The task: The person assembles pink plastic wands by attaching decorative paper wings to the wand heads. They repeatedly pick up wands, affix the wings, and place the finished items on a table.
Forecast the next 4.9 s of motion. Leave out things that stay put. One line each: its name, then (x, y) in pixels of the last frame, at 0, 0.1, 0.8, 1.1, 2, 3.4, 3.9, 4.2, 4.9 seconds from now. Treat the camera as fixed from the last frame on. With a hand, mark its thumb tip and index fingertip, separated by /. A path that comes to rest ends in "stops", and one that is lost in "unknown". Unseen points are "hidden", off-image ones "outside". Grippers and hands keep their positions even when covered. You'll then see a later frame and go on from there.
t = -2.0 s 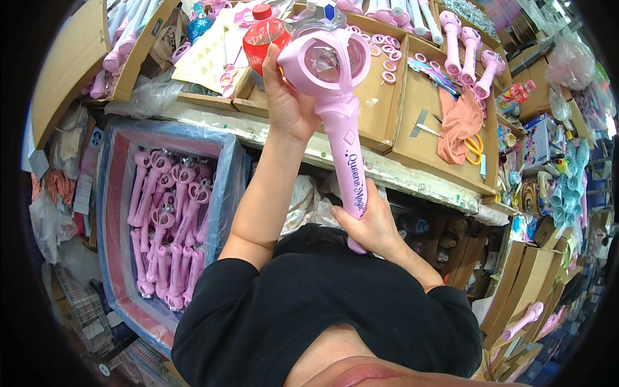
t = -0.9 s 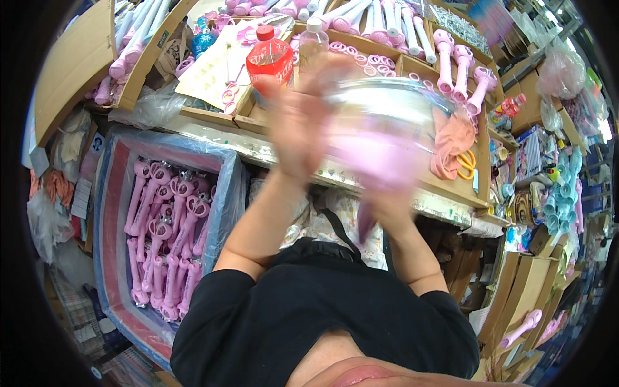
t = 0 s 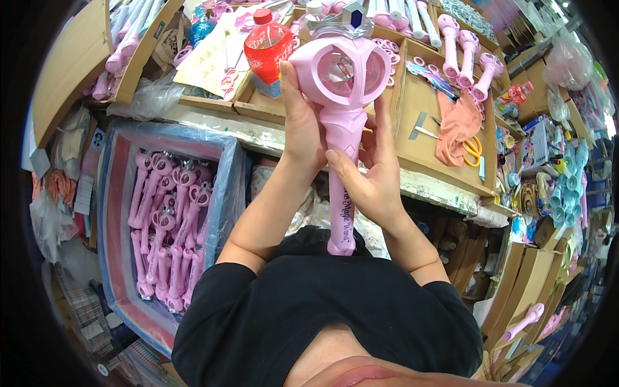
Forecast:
pink magic wand with silver crown: (343, 135) (342, 137) (330, 120) (369, 117) (331, 135) (346, 114) (403, 129) (334, 128) (383, 133)
left hand: (271, 63)/(337, 55) (269, 63)/(334, 55) (255, 54)/(314, 38) (248, 54)/(313, 39) (244, 54)/(296, 39) (364, 120)/(367, 108) (263, 87)/(326, 73) (260, 72)/(331, 40) (234, 71)/(307, 52)
right hand: (331, 154)/(379, 92) (331, 157)/(373, 97) (322, 194)/(337, 152) (354, 181)/(365, 151) (332, 199)/(347, 173) (336, 180)/(357, 152) (350, 188)/(376, 156) (328, 192)/(351, 159) (335, 194)/(356, 161)

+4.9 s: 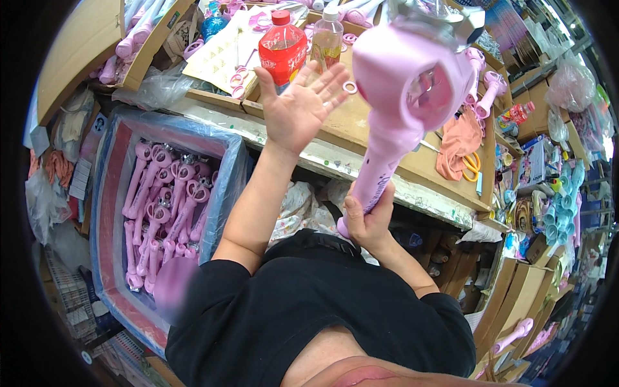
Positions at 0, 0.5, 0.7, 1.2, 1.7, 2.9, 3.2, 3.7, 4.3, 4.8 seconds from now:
pink magic wand with silver crown: (389, 143) (330, 139) (330, 138) (344, 118) (344, 106) (316, 129) (312, 130) (349, 101) (350, 114) (336, 114)
left hand: (250, 68)/(321, 58) (237, 74)/(305, 49) (244, 70)/(303, 49) (356, 128)/(361, 102) (372, 136)/(349, 92) (212, 83)/(283, 48) (221, 67)/(279, 42) (349, 106)/(362, 103) (287, 77)/(357, 66) (268, 70)/(358, 56)
right hand: (337, 199)/(360, 168) (327, 201)/(345, 170) (327, 201)/(344, 171) (331, 188)/(359, 157) (327, 200)/(341, 177) (318, 224)/(324, 201) (316, 226)/(321, 202) (330, 195)/(349, 177) (325, 202)/(341, 183) (324, 223)/(325, 197)

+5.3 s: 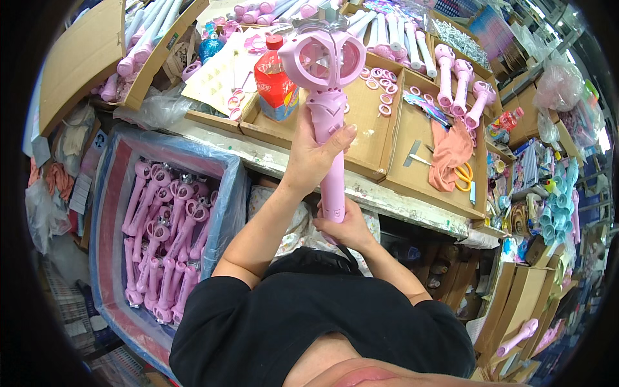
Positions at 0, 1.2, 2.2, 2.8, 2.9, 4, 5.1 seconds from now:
pink magic wand with silver crown: (328, 120) (330, 134) (310, 124) (298, 111) (299, 111) (350, 114) (360, 120)
left hand: (353, 130)/(334, 107) (358, 143)/(337, 114) (310, 123)/(343, 118) (272, 99)/(318, 98) (287, 101)/(319, 97) (345, 79)/(362, 89) (344, 109)/(373, 98)
right hand: (315, 222)/(319, 203) (318, 216)/(323, 202) (308, 234)/(311, 207) (317, 219)/(336, 185) (318, 217)/(337, 185) (330, 236)/(345, 166) (352, 243)/(324, 209)

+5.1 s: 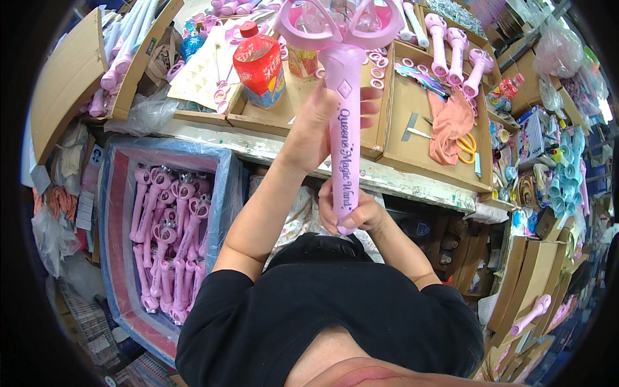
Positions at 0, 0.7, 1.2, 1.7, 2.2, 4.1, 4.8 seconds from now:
pink magic wand with silver crown: (344, 97) (313, 104) (326, 143) (321, 168) (338, 182) (347, 113) (343, 113)
left hand: (322, 86)/(357, 72) (250, 48)/(309, 32) (327, 161)/(323, 89) (345, 204)/(299, 127) (345, 221)/(330, 136) (365, 144)/(355, 110) (351, 134)/(347, 101)
right hand: (350, 228)/(319, 194) (323, 220)/(314, 192) (320, 200)/(318, 182) (388, 165)/(370, 126) (400, 148)/(373, 148) (320, 196)/(323, 183) (316, 203)/(320, 191)

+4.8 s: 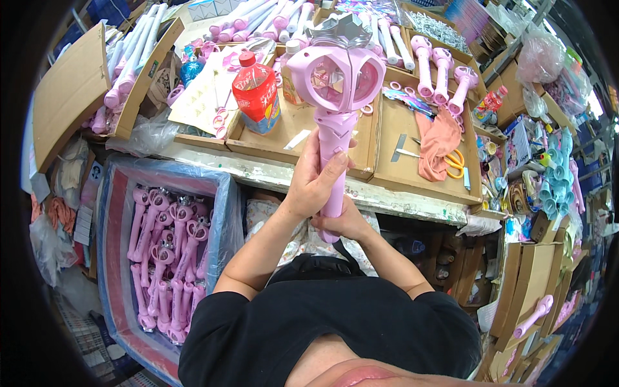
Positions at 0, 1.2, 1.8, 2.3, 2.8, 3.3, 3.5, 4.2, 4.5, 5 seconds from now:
pink magic wand with silver crown: (335, 137) (372, 245) (355, 202) (321, 153) (309, 126) (307, 121) (307, 123) (321, 116) (311, 130) (313, 121)
left hand: (342, 156)/(338, 126) (357, 243)/(366, 216) (350, 236)/(355, 202) (341, 179)/(332, 149) (333, 146)/(321, 121) (330, 129)/(326, 111) (322, 117)/(323, 107) (287, 102)/(336, 106) (240, 79)/(311, 56) (248, 82)/(308, 70)
right hand: (312, 222)/(315, 211) (311, 211)/(316, 200) (308, 222)/(313, 212) (307, 233)/(310, 220) (309, 233)/(308, 206) (307, 231)/(312, 201) (315, 238)/(308, 209) (316, 232)/(314, 205) (318, 246)/(312, 219) (324, 217)/(327, 197)

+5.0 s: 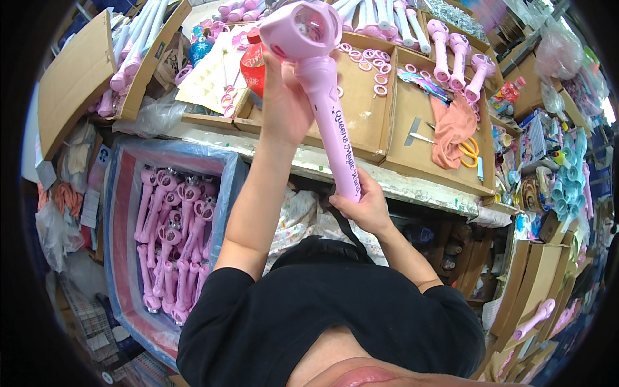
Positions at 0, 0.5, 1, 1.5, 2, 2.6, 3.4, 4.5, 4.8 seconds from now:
pink magic wand with silver crown: (324, 99) (339, 88) (354, 83) (357, 91) (353, 96) (324, 107) (325, 112) (339, 131) (340, 130)
thin gray metal blade: (412, 132) (412, 132) (412, 132) (412, 132) (412, 132) (410, 137) (420, 95) (345, 157) (347, 155)
left hand: (255, 57)/(319, 47) (366, 123)/(350, 106) (364, 133)/(367, 112) (355, 114)/(370, 116) (357, 125)/(364, 116) (305, 100)/(336, 111) (306, 109)/(334, 120) (322, 124)/(345, 132) (323, 124)/(346, 133)
right hand: (332, 200)/(336, 179) (325, 194)/(330, 175) (335, 199)/(333, 182) (345, 209)/(330, 188) (341, 214)/(327, 194) (419, 134)/(415, 131) (419, 104)/(420, 100) (351, 164)/(360, 162) (353, 162)/(365, 164)

